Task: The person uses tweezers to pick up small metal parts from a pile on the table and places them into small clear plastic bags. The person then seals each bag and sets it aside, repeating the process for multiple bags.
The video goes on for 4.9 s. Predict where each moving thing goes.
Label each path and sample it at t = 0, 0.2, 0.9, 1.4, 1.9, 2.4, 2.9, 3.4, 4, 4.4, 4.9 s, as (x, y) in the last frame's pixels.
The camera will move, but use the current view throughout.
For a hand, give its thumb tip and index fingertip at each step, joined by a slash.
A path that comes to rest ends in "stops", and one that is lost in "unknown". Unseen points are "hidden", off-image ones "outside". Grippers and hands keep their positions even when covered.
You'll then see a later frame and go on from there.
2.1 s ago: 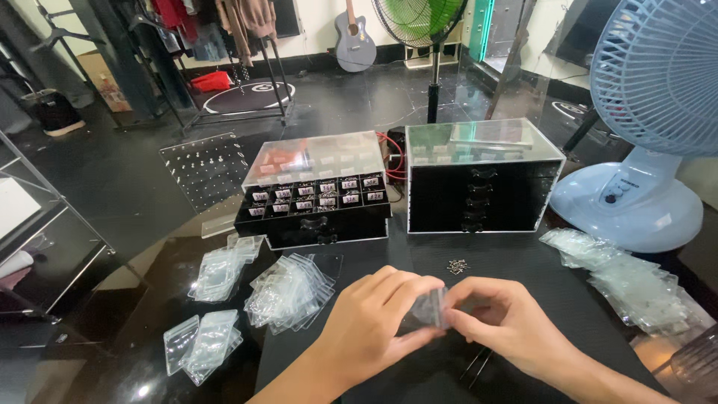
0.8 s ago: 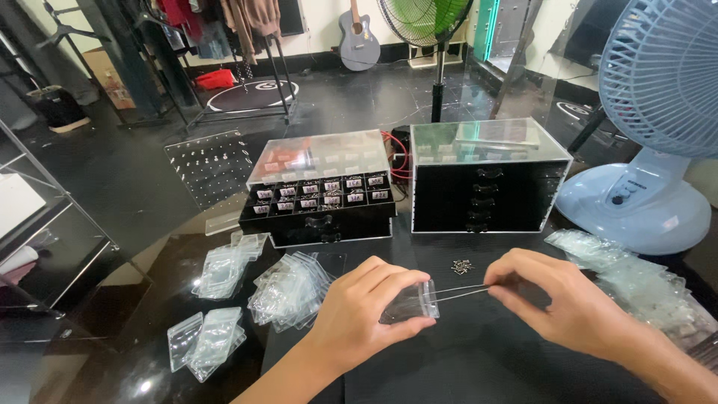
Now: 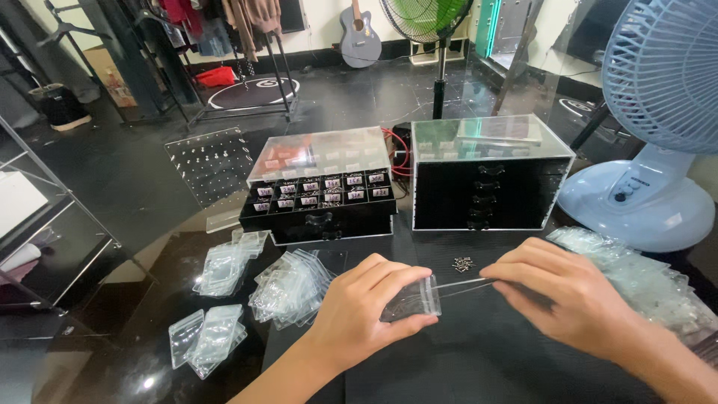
metal tweezers: (482, 283) (461, 297) (448, 307) (451, 311) (452, 300) (499, 250) (502, 249) (477, 331) stops
small clear zip bag: (413, 300) (417, 303) (422, 307) (425, 311) (419, 305) (394, 283) (394, 284) (399, 286) (438, 307) (442, 300) (442, 296)
left hand: (436, 314)/(426, 273) (439, 321)/(431, 276) (441, 323)/(437, 282) (440, 322)/(439, 286) (437, 318)/(432, 278) (412, 299)/(406, 260) (413, 299)/(407, 261) (422, 302)/(408, 259) (441, 298)/(438, 292) (426, 281)/(423, 287) (431, 275)/(430, 282)
right hand: (496, 284)/(484, 275) (478, 301)/(465, 294) (468, 306)/(459, 306) (462, 312)/(451, 312) (471, 300)/(462, 301) (510, 251)/(507, 255) (516, 250)/(511, 253) (488, 332)/(477, 329) (454, 301)/(450, 304) (434, 280)/(436, 287) (437, 274)/(438, 283)

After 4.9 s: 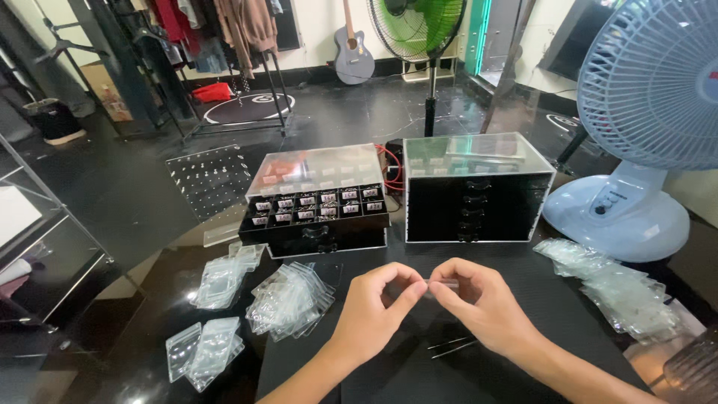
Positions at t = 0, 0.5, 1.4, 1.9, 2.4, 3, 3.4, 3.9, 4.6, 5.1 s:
small clear zip bag: (435, 305) (430, 310) (425, 307) (346, 318) (293, 291) hidden hidden hidden hidden hidden
small clear zip bag: hidden hidden hidden hidden (556, 252) (559, 254) (506, 266) (434, 339) (426, 349) (427, 341)
left hand: (424, 284)/(423, 291) (423, 289)/(423, 294) (426, 291)/(426, 289) (364, 297)/(370, 299) (290, 295)/(292, 287) (329, 284)/(336, 286) (419, 305)/(430, 291) (433, 322)/(426, 303) (435, 325)/(430, 337) (423, 342)/(422, 327)
right hand: (430, 284)/(431, 293) (431, 293)/(434, 301) (438, 287)/(436, 296) (520, 241)/(510, 243) (567, 244)/(563, 244) (569, 248)/(575, 257) (512, 248)/(504, 263) (449, 299)/(439, 307) (443, 328)/(442, 334) (431, 335)/(442, 339)

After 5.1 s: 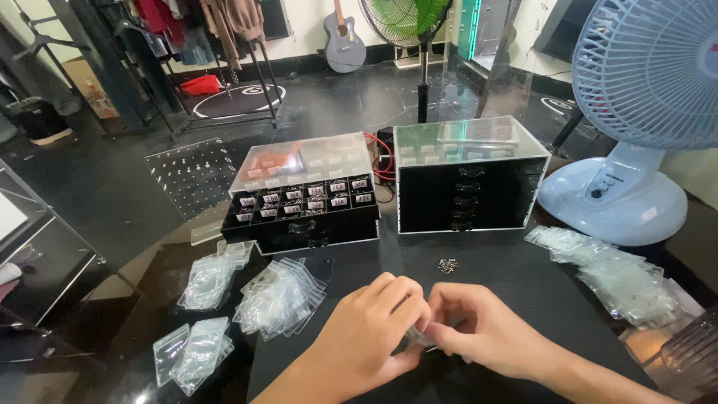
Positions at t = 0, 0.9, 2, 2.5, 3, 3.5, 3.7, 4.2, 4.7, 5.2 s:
metal tweezers: hidden hidden (451, 290) (433, 307) (442, 309) (471, 255) (486, 249) (481, 255) (473, 326) (465, 335)
small clear zip bag: (420, 337) (420, 323) (394, 299) (406, 311) (407, 312) (373, 279) (376, 282) (377, 284) (379, 285) (408, 314)
left hand: (415, 339)/(413, 324) (437, 336)/(422, 323) (407, 311)/(403, 279) (415, 319)/(417, 292) (417, 320)/(419, 293) (387, 291)/(380, 254) (390, 296)/(384, 259) (392, 300)/(386, 263) (396, 299)/(385, 262) (441, 344)/(418, 287)
right hand: (424, 331)/(435, 334) (435, 321)/(451, 326) (458, 293)/(459, 290) (433, 311)/(432, 313) (429, 311)/(430, 318) (482, 257)/(481, 259) (497, 251)/(494, 255) (487, 258)/(488, 260) (476, 321)/(482, 326) (426, 313)/(423, 305)

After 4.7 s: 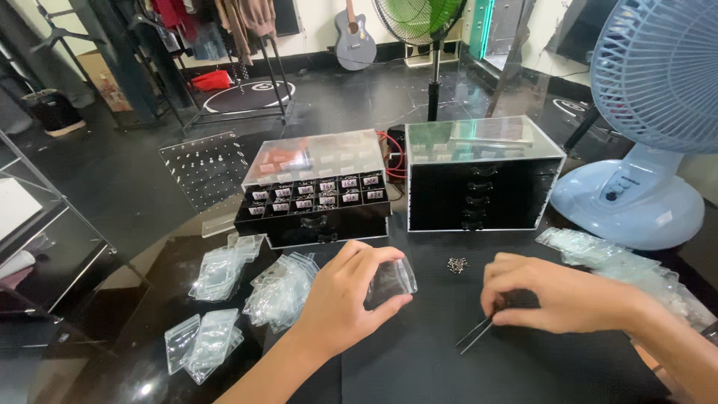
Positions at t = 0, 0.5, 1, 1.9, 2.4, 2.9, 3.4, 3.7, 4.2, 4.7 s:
small clear zip bag: (392, 282) (420, 311) (443, 312) (431, 313) (426, 315) (425, 315) (316, 297) (288, 284) hidden hidden
left hand: (408, 295)/(398, 258) (454, 342)/(432, 284) (432, 307)/(428, 311) (430, 306)/(426, 311) (427, 306)/(424, 312) (431, 298)/(425, 298) (336, 280)/(347, 283) (293, 280)/(296, 279) (344, 275)/(352, 273) (388, 314)/(396, 315)
right hand: (488, 321)/(494, 325) (438, 310)/(435, 303) (440, 303)/(443, 308) (438, 303)/(439, 312) (441, 301)/(443, 310) (443, 294)/(446, 303) (551, 237)/(556, 245) (563, 243)/(573, 242) (576, 241)/(578, 236) (570, 256)/(577, 247)

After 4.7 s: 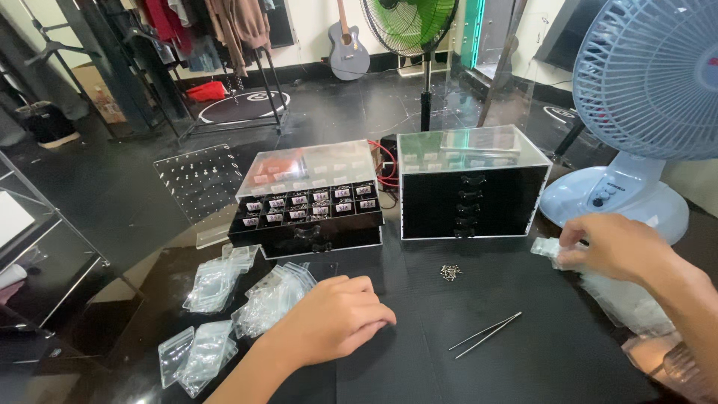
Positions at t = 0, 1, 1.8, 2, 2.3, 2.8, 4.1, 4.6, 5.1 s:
small clear zip bag: (552, 249) (561, 251) (439, 336) (440, 327) (411, 328) (417, 344) (421, 331) (416, 326) (393, 315)
left hand: (382, 322)/(390, 323) (382, 324)/(389, 325) (432, 327)/(434, 302) (426, 314)/(422, 314) (415, 306)/(428, 303) (413, 320)/(422, 323) (440, 347)/(434, 309) (435, 339)/(430, 303) (412, 321)/(406, 291)
right hand: (560, 261)/(566, 252) (573, 242)/(570, 253) (426, 310)/(432, 334) (426, 315)/(418, 307) (432, 311)/(434, 327) (428, 321)/(428, 337) (423, 336)/(435, 337) (437, 313)/(433, 313) (494, 341)/(494, 337)

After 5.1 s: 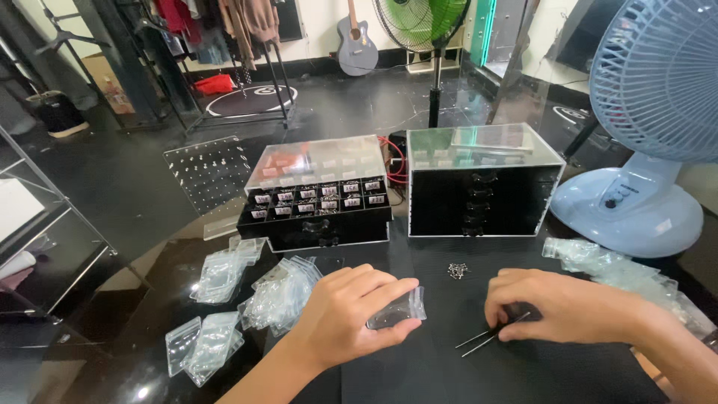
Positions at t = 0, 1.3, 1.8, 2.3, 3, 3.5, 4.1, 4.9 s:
metal tweezers: (494, 333) (437, 316) (445, 298) (490, 253) (475, 337) (484, 336) stops
small clear zip bag: (398, 309) (410, 318) (408, 309) (386, 287) (392, 285) (427, 313) (453, 339) (441, 334)
left hand: (418, 316)/(413, 285) (425, 331)/(424, 296) (422, 318)/(421, 288) (402, 298)/(398, 267) (411, 300)/(397, 264) (434, 318)/(424, 295) (432, 326)/(429, 325) (428, 319)/(422, 325)
right hand: (499, 338)/(499, 333) (446, 316)/(442, 320) (451, 299)/(453, 296) (499, 249)/(504, 254) (478, 326)/(487, 333) (445, 324)/(438, 312) (445, 319)/(450, 328) (446, 316)/(446, 322)

